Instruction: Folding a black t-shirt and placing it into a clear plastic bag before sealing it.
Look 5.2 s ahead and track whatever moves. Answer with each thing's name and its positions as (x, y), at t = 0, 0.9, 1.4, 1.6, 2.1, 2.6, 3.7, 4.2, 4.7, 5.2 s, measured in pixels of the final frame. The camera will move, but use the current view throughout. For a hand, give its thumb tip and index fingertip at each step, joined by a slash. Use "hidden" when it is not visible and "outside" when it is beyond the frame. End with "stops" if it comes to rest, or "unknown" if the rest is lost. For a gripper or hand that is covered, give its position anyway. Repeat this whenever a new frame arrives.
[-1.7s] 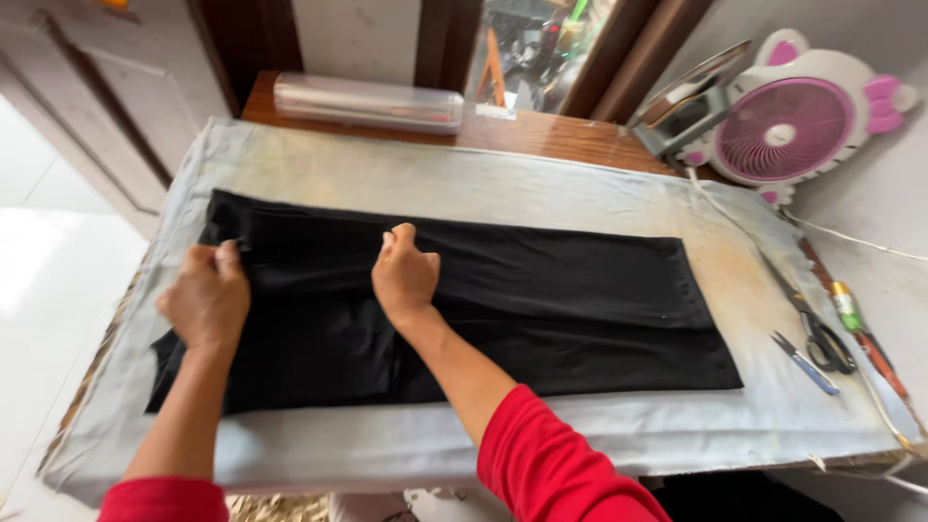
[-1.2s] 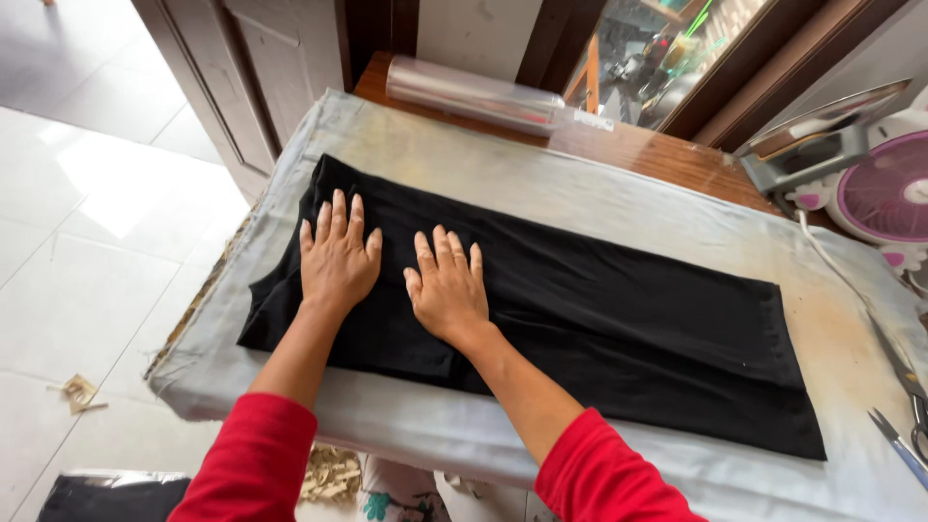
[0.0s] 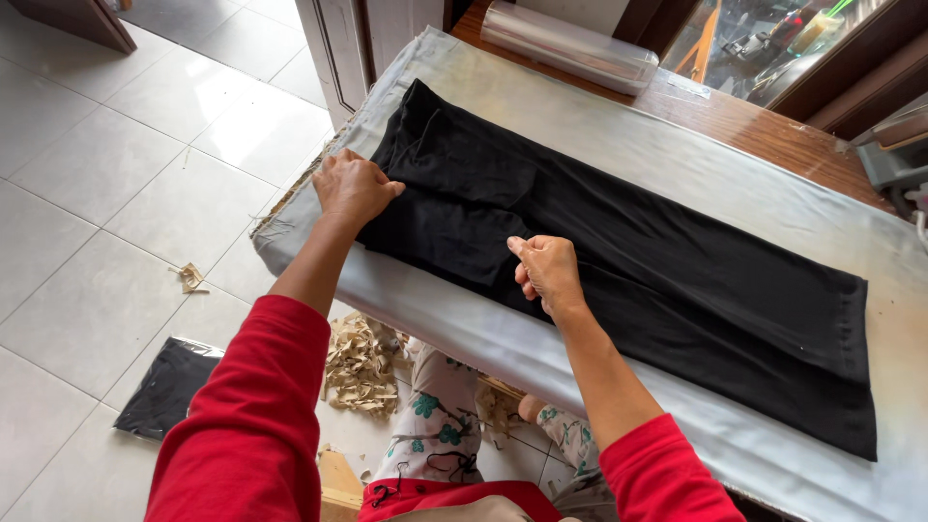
black t-shirt: (609, 261) (603, 252) (543, 241) (569, 254) (691, 287) (667, 280) (532, 225) (507, 224) (494, 225) (437, 188)
left hand: (402, 196)/(389, 192) (458, 201)/(449, 166) (443, 207)/(427, 168) (559, 247)/(551, 203) (755, 354)/(770, 314) (776, 368)/(791, 326) (662, 232)/(683, 231) (722, 314)/(705, 274) (677, 206)/(691, 194) (379, 147)/(384, 109)
right hand: (513, 248)/(517, 266) (468, 218)/(496, 182) (799, 308)/(833, 301) (854, 382)/(880, 367) (892, 390)/(875, 372) (862, 371)/(889, 357) (694, 263)/(703, 236) (716, 266)/(738, 242) (673, 211)/(674, 179) (412, 153)/(408, 110)

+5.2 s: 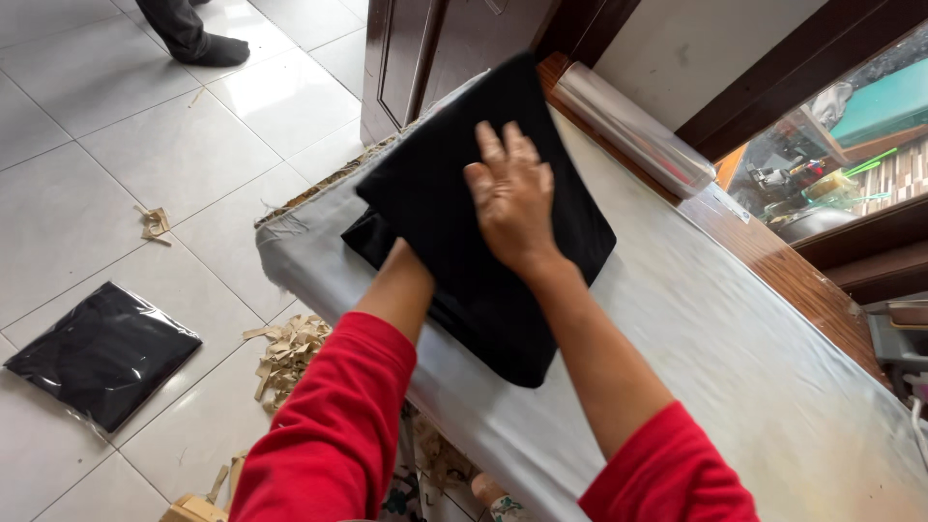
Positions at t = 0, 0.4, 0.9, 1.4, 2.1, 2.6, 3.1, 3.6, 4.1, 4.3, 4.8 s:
black t-shirt: (486, 225) (487, 239) (476, 234) (481, 226) (489, 231) (626, 163) (608, 348) (653, 406) (683, 406) (689, 413) (689, 395)
left hand: (441, 163)/(459, 126) (403, 112)/(406, 107) (496, 190)/(484, 165) (495, 259)/(494, 249) (457, 263)/(445, 231) (536, 104)/(572, 100) (518, 244)/(509, 235) (558, 347)/(543, 335) (574, 356)/(568, 356) (584, 345)/(574, 357) (590, 352)/(561, 336)
right hand: (475, 181)/(486, 137) (421, 199)/(433, 164) (581, 267)/(615, 256) (570, 291)/(575, 296) (549, 270)/(551, 271) (669, 222)/(632, 178) (725, 485)/(722, 442) (732, 482)/(736, 480) (626, 515)/(638, 469) outside/(650, 478) outside/(654, 481)

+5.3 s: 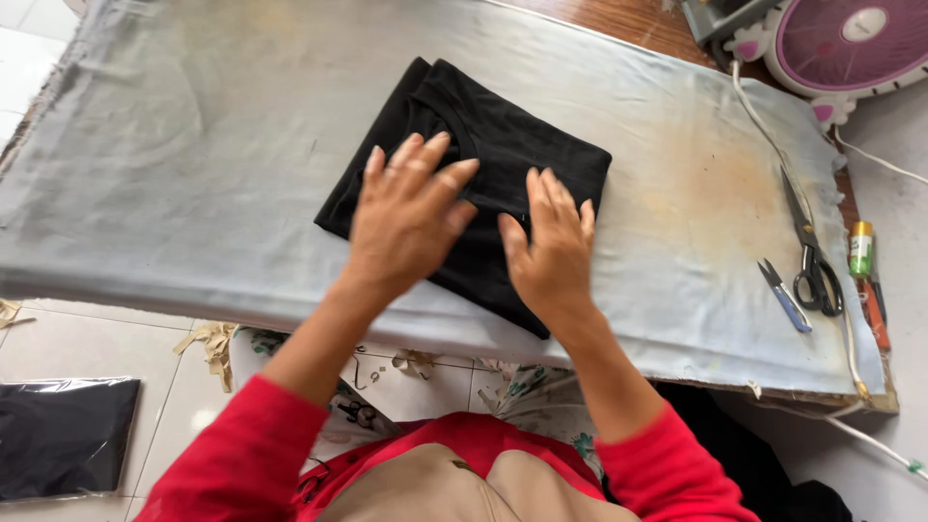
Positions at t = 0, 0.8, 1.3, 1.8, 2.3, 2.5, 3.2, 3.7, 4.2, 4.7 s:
black t-shirt: (471, 188) (482, 205) (495, 209) (478, 207) (474, 200) (485, 195) (485, 195) (481, 196) (468, 195) (484, 181)
left hand: (449, 211)/(452, 176) (453, 72)/(433, 80) (453, 66)/(436, 67) (469, 113)/(456, 86) (446, 173)/(437, 138) (411, 211)/(404, 172) (389, 202)/(382, 168) (384, 202)/(377, 167) (387, 196)/(378, 170) (410, 153)/(398, 156)
right hand: (504, 237)/(520, 198) (584, 148)/(584, 151) (579, 151)/(583, 162) (555, 161)/(586, 146) (547, 203)/(557, 182) (531, 228)/(525, 218) (457, 259)/(453, 253) (440, 258)/(444, 269) (443, 150)/(442, 148) (456, 265)/(458, 277)

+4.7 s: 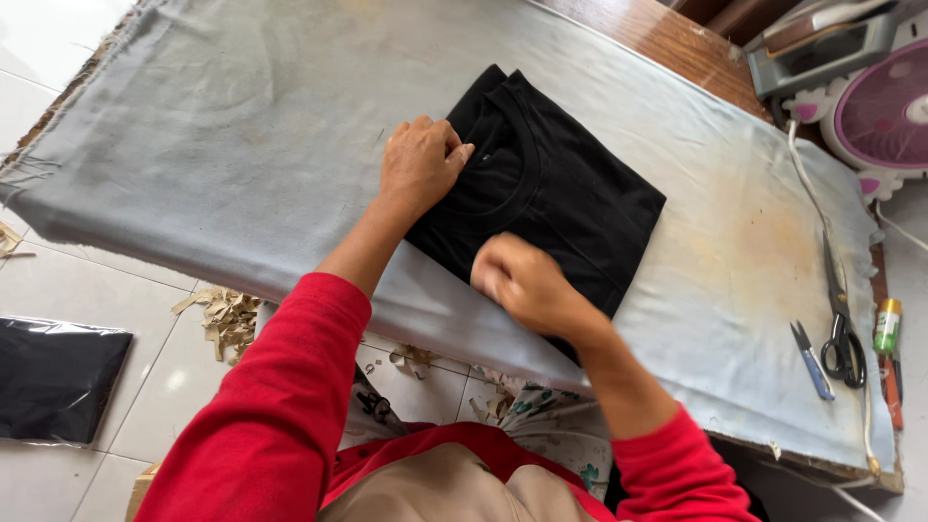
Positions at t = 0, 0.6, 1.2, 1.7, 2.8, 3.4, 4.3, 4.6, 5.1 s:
black t-shirt: (539, 203) (513, 222) (506, 240) (533, 228) (533, 228) (533, 228) (533, 228) (533, 228) (521, 226)
clear plastic bag: hidden hidden hidden hidden outside outside (399, 145) (391, 143) outside
left hand: (468, 162)/(454, 163) (480, 137)/(474, 126) (522, 115)/(511, 101) (487, 28)/(494, 15) outside outside (282, 146)/(228, 97) (278, 150)/(209, 101) outside
right hand: (509, 284)/(506, 296) (571, 225)/(598, 189) (597, 195)/(599, 184) outside outside outside/(529, 11) (445, 265)/(439, 198) (625, 252)/(652, 224) (638, 256)/(657, 247)

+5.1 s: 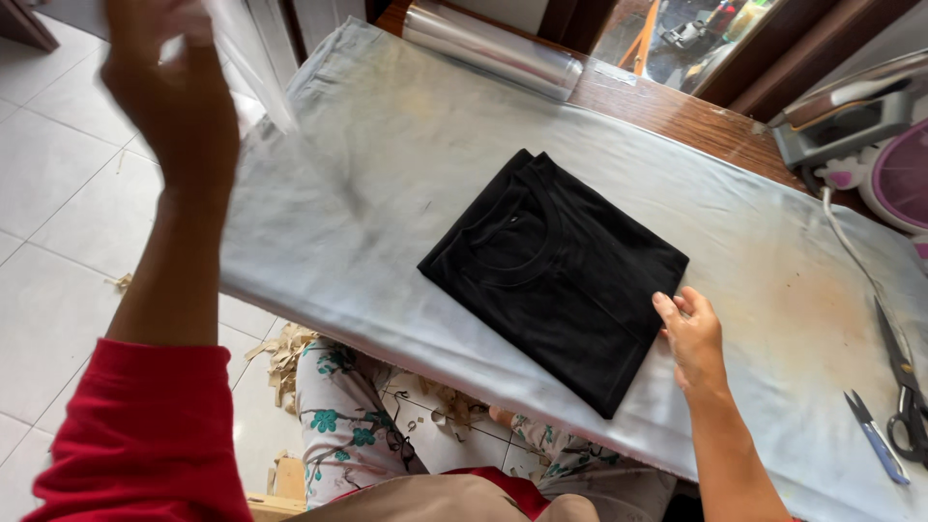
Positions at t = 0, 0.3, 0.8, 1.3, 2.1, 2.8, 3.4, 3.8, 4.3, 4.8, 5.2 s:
black t-shirt: (554, 278) (551, 277) (626, 331) (626, 316) (618, 319) (627, 332) (687, 305) (815, 391) (796, 432) (746, 396) (603, 320)
clear plastic bag: (283, 101) (389, 106) (465, 178) (470, 192) (470, 192) (470, 192) (470, 192) (287, 190) (388, 215) (447, 253) (439, 250)
left hand: (208, 35)/outside (447, 176)/(456, 133) (524, 298)/(516, 253) (551, 336)/(520, 327) (576, 383)/(595, 375) (628, 342)/(622, 345) (546, 311)/(548, 249) (375, 229)/(372, 243) (448, 277)/(428, 271) (499, 315)/(497, 322) (509, 337)/(501, 325)
right hand: (660, 304)/(683, 297) (640, 313)/(640, 316) (749, 387)/(755, 389) (632, 205)/(631, 197) (656, 266)/(673, 254) (655, 361)/(651, 312) (700, 345)/(737, 313) (827, 402)/(845, 371) (808, 442)/(814, 407) (760, 416)/(750, 398) (635, 364)/(599, 332)

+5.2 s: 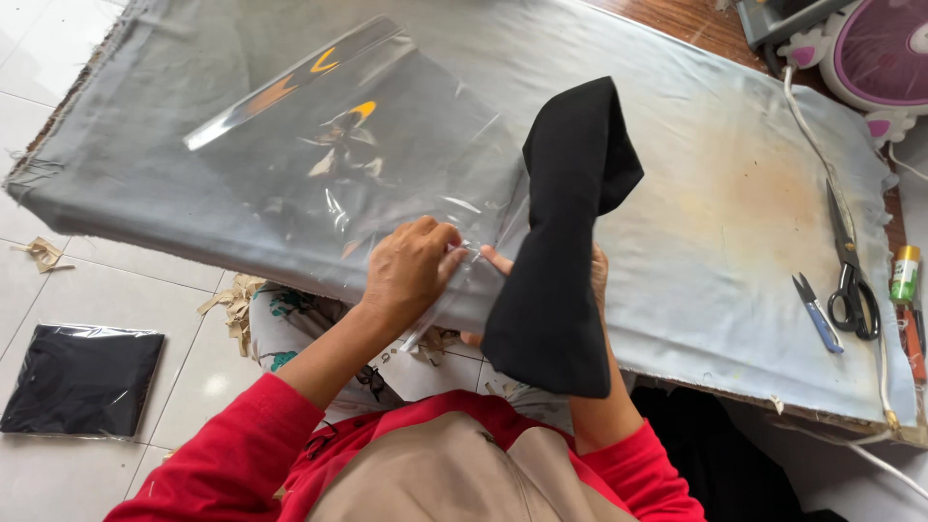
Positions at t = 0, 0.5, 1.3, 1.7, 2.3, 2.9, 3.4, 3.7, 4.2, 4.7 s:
black t-shirt: (563, 239) (592, 260) (534, 321) (586, 264) (547, 271) (567, 266) (538, 265) (508, 266) (492, 221) (505, 225)
clear plastic bag: (370, 174) (365, 174) (469, 79) (657, 21) (572, 173) (524, 124) (548, 204) (492, 214) (456, 206) (487, 191)
left hand: (464, 266)/(454, 254) (412, 218)/(433, 207) (489, 166)/(515, 156) (523, 253)/(563, 223) (509, 288)/(477, 215) (579, 306)/(618, 265) (491, 260)/(485, 212) (476, 236)/(473, 204) (357, 190)/(405, 159) (385, 164)/(417, 134)
right hand: (594, 280)/(556, 250) (526, 265)/(502, 253) (515, 299)/(511, 266) (618, 232)/(602, 218) (559, 286)/(586, 228) (585, 267)/(599, 210) (557, 240)/(562, 212) (525, 265)/(539, 204) (477, 220)/(497, 150) (515, 215)/(545, 161)

